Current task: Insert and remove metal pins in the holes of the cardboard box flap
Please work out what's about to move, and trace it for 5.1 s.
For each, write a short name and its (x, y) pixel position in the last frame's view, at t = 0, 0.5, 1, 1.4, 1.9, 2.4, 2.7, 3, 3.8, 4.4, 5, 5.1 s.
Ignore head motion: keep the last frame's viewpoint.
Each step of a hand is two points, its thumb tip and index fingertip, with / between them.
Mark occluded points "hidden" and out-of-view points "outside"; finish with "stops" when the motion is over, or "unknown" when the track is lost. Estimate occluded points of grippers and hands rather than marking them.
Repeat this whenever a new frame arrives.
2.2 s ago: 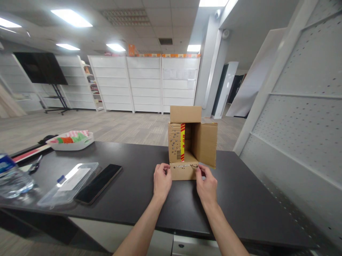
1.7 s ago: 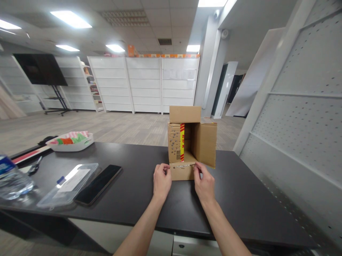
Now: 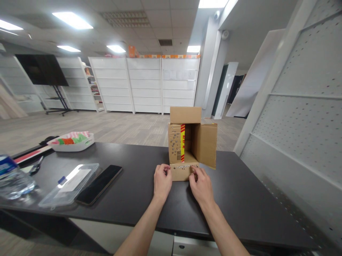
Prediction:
left hand: (167, 170)/(171, 169) (167, 170)/(171, 169) (167, 169)/(169, 167) (170, 170)/(171, 167) (173, 172)/(174, 167) (173, 170)/(173, 168) (174, 169)/(174, 168) (174, 168)/(175, 167) (176, 192)/(180, 194) (178, 194)/(181, 195) (174, 172)/(175, 170) (175, 171)/(176, 168)
right hand: (193, 174)/(190, 167) (198, 174)/(198, 167) (197, 174)/(197, 169) (197, 174)/(196, 169) (191, 174)/(195, 167) stops

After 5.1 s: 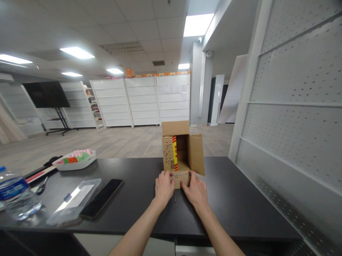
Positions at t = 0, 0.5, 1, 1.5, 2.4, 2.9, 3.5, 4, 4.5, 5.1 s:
left hand: (171, 179)/(172, 177) (172, 176)/(172, 176) (173, 177)/(174, 178) (176, 195)/(178, 197) (175, 202)/(177, 202) (173, 184)/(174, 183) (174, 176)/(174, 175) (174, 174)/(175, 175) (178, 192)/(179, 194) (178, 202)/(179, 203)

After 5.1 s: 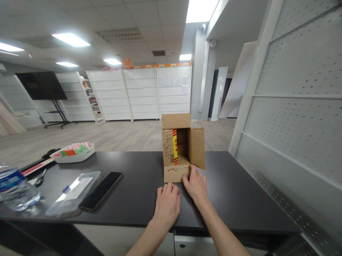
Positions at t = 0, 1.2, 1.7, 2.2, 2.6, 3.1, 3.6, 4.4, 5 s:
left hand: (177, 195)/(179, 196) (178, 193)/(179, 194) (174, 176)/(176, 174) (175, 171)/(176, 169) (175, 169)/(175, 169) (176, 170)/(176, 170) (179, 190)/(181, 193) (179, 193)/(181, 195) (164, 174)/(164, 174)

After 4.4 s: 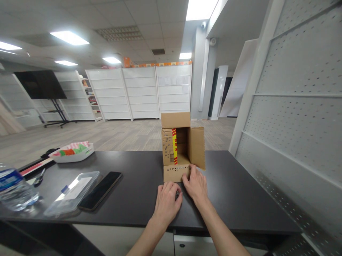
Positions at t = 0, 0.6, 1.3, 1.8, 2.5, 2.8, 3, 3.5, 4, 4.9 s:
left hand: (179, 193)/(180, 194) (164, 174)/(163, 174) (166, 169)/(163, 173) (168, 171)/(164, 173) stops
right hand: (187, 173)/(189, 167) (188, 174)/(189, 170) (183, 172)/(181, 170) (178, 171)/(177, 169) (177, 168)/(177, 167) (175, 167)/(175, 167) (173, 167)/(174, 166) (173, 170)/(173, 168) (176, 170)/(174, 170) (181, 194)/(179, 198)

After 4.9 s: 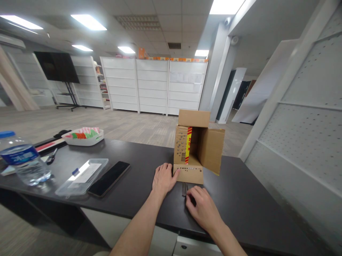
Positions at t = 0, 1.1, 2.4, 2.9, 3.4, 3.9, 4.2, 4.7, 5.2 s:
right hand: (190, 196)/(188, 199) (190, 192)/(187, 191) (189, 168)/(189, 167) (188, 170)/(187, 167) (191, 168)/(190, 168) (194, 192)/(194, 195) (193, 194)/(191, 197) (192, 196)/(189, 198) (193, 200)/(188, 198)

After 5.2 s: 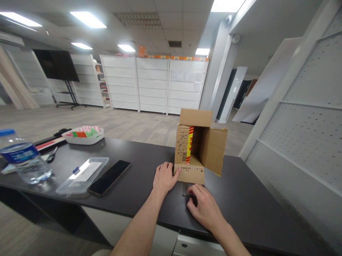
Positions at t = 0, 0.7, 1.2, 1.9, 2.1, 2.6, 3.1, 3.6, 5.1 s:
right hand: (193, 198)/(189, 197) (196, 184)/(193, 184) (193, 170)/(192, 169) (190, 168)/(191, 166) (190, 168)/(190, 165) (192, 169)/(190, 168) (195, 193)/(193, 195) (195, 195)/(189, 195) (194, 168)/(194, 170)

